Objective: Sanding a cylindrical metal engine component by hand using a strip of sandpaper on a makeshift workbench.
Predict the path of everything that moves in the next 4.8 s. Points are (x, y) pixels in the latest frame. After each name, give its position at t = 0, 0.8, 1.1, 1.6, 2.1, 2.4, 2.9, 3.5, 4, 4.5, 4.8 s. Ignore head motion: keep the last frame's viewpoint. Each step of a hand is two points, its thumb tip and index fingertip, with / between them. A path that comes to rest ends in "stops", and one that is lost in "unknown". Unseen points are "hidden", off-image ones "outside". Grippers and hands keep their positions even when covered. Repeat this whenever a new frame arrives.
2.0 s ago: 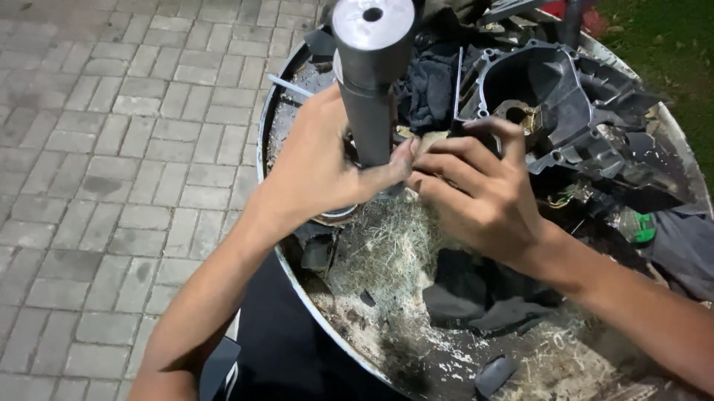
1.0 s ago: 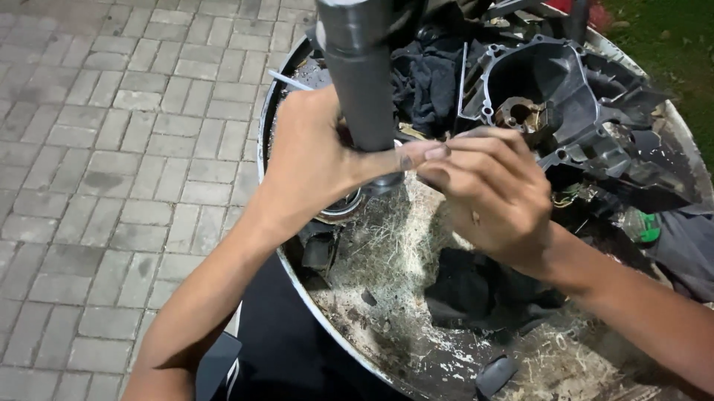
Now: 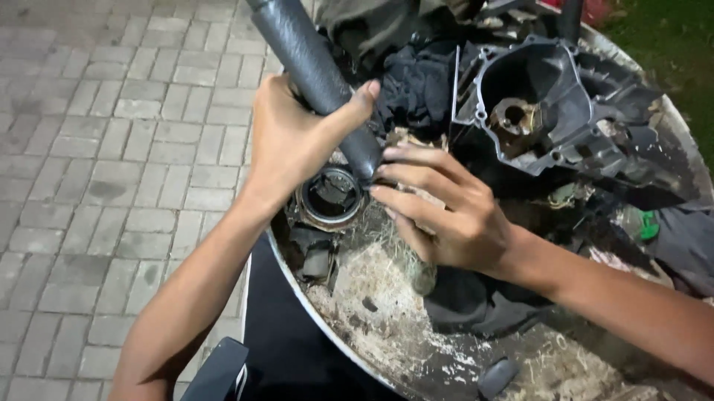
gray flanged metal cylinder: (321, 84) (316, 88) (320, 80) (335, 72) (333, 80) (349, 88) (454, 118) (551, 164) (464, 139) (447, 123) (419, 119)
folded strip of sandpaper: (382, 169) (388, 155) (399, 147) (389, 167) (441, 150) hidden hidden hidden hidden hidden hidden
left hand: (379, 87)/(354, 111) (365, 83)/(354, 92) (364, 79)/(360, 93) (375, 86)/(369, 70) (371, 87)/(367, 66) (376, 77)/(373, 50) (432, 100)/(446, 71) (526, 209)/(458, 210) (495, 164)/(495, 150) (499, 150)/(485, 137) (463, 103)/(463, 92)
right hand: (400, 190)/(383, 180) (404, 171)/(393, 159) (410, 174)/(392, 165) (401, 188)/(391, 179) (467, 142)/(461, 140) (410, 209)/(458, 108) (570, 125)/(546, 95) (557, 83)/(554, 64) (426, 42)/(435, 54) outside/(464, 3) outside

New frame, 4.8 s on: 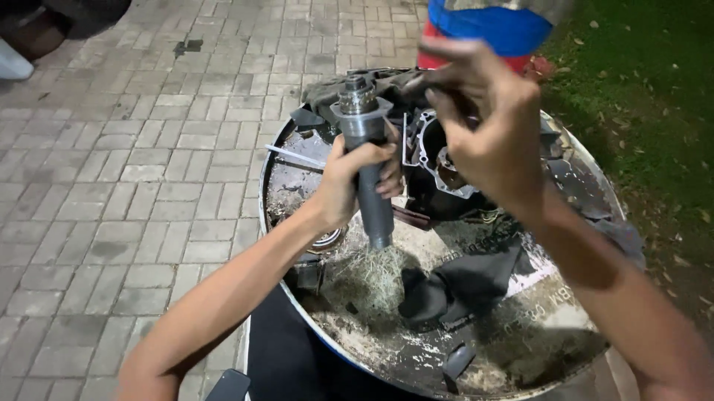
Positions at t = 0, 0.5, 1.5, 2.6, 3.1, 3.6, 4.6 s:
gray flanged metal cylinder: (368, 167) (392, 172) (389, 192) (403, 180) (392, 171) (393, 174) (398, 170)
folded strip of sandpaper: hidden (404, 125) (403, 142) hidden hidden (404, 139) (404, 152)
left hand: (392, 156)/(395, 149) (399, 192)/(407, 173) (395, 195)/(396, 171) (422, 196)/(420, 188) (415, 196)/(420, 174) (408, 192)/(416, 155) (418, 177)/(405, 150)
right hand: (433, 91)/(426, 51) (411, 140)/(410, 133) (409, 162)/(402, 151) (423, 153)/(422, 143) (414, 167)/(408, 153) (405, 191)/(397, 157) (420, 159)/(416, 148)

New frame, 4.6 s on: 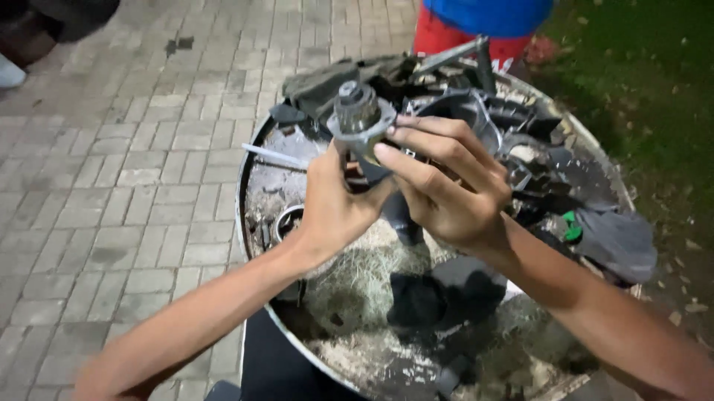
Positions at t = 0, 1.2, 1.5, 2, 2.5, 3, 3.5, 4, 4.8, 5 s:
gray flanged metal cylinder: (377, 169) (361, 171) (369, 174) (370, 173) (361, 181) (361, 187) (367, 188) (359, 195) (346, 197) (346, 200)
folded strip of sandpaper: (377, 150) (364, 160) (384, 132) (384, 119) (387, 132) (388, 159) (399, 147) (367, 168) (362, 172) (361, 173)
left hand: (400, 176)/(384, 147) (384, 181)/(390, 175) (389, 176)/(390, 168) (399, 171)/(386, 137) (373, 152)/(360, 135) (342, 167)/(354, 129) (313, 162)/(370, 102) (276, 150)/(371, 124) (275, 130)/(319, 126) (270, 140)/(320, 134)
right hand: (396, 157)/(391, 145) (374, 166)/(372, 162) (381, 160)/(373, 159) (400, 129)/(393, 122) (403, 126)/(398, 120) (406, 148)/(390, 142) (393, 173)/(383, 147) (352, 179)/(354, 183) (371, 169)/(366, 164) (370, 169)/(362, 174)

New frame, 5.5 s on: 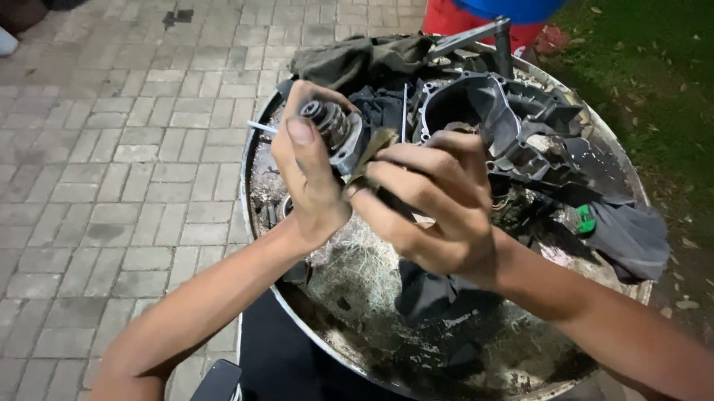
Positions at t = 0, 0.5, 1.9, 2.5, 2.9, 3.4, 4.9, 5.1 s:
gray flanged metal cylinder: (359, 176) (362, 168) (371, 185) (368, 205) (377, 190) (390, 214) (367, 235) (367, 236)
folded strip of sandpaper: (374, 154) (379, 154) (381, 131) (382, 152) (386, 158) (394, 172) (372, 230) (373, 231)
left hand: (299, 129)/(345, 114) (305, 119)/(348, 110) (306, 120)/(344, 113) (300, 138)/(350, 136) (314, 116)/(354, 125) (367, 233)/(362, 175) (354, 267)/(363, 216) (351, 265)/(365, 217)
right hand: (367, 174)/(367, 185) (369, 170)/(368, 178) (377, 165)/(373, 173) (369, 185)/(375, 190) (395, 162)/(384, 151) (399, 173)/(401, 168) (380, 259)/(377, 250) (381, 253)/(377, 248)

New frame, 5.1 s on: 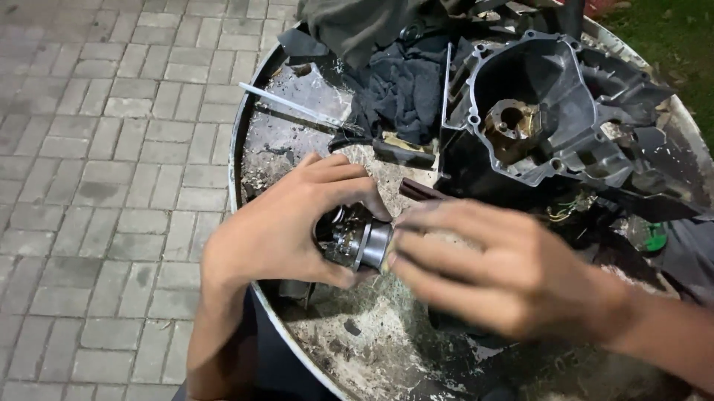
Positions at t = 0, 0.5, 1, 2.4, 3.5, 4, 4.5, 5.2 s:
gray flanged metal cylinder: (382, 246) (380, 249) (380, 245) (380, 246) (377, 245) (403, 259) (431, 266) (423, 269)
folded strip of sandpaper: (393, 247) (399, 240) (395, 240) (397, 232) (403, 231) (406, 213) (419, 228) (398, 214)
right hand: (402, 277)/(397, 272) (399, 291)/(392, 281) (394, 297)/(391, 291) (405, 280)/(391, 266) (399, 282)/(390, 270) (405, 253)/(401, 247) (414, 226)/(406, 216) (404, 248)/(388, 243)

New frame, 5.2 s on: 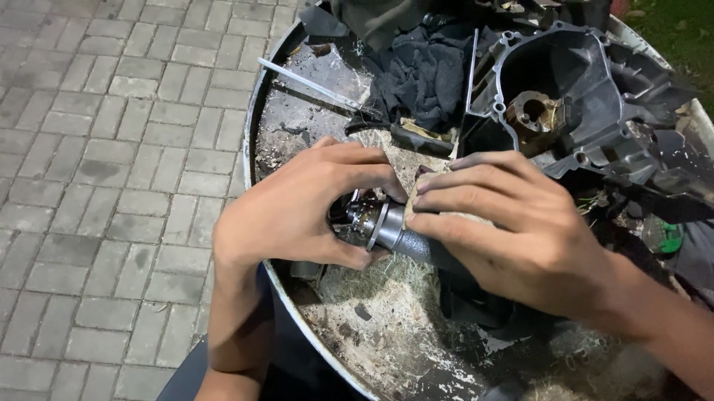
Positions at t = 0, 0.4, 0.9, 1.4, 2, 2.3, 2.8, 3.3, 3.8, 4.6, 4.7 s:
gray flanged metal cylinder: (441, 254) (393, 229) (415, 242) (402, 236) (392, 226) (390, 226) (392, 228) (395, 227) (393, 226) (416, 254) (413, 255)
folded strip of sandpaper: (422, 195) (420, 199) (423, 192) (423, 193) (426, 192) (415, 203) (422, 196) (433, 195) (427, 204) (414, 216) (411, 217)
left hand: (379, 261)/(398, 198) (385, 267)/(401, 198) (384, 262)/(399, 198) (384, 262)/(399, 196) (381, 271)/(400, 190) (384, 270)/(402, 184) (384, 268)/(400, 182) (386, 270)/(403, 194) (384, 267)/(400, 200) stops
right hand: (425, 230)/(410, 223) (414, 245)/(402, 237) (414, 241)/(405, 241) (416, 243)/(404, 237) (396, 251)/(398, 256) (399, 241)/(394, 254) (400, 250)/(398, 257) (396, 246)/(398, 249) (397, 247)/(398, 253) (417, 245)/(406, 237) (418, 251)/(405, 240)

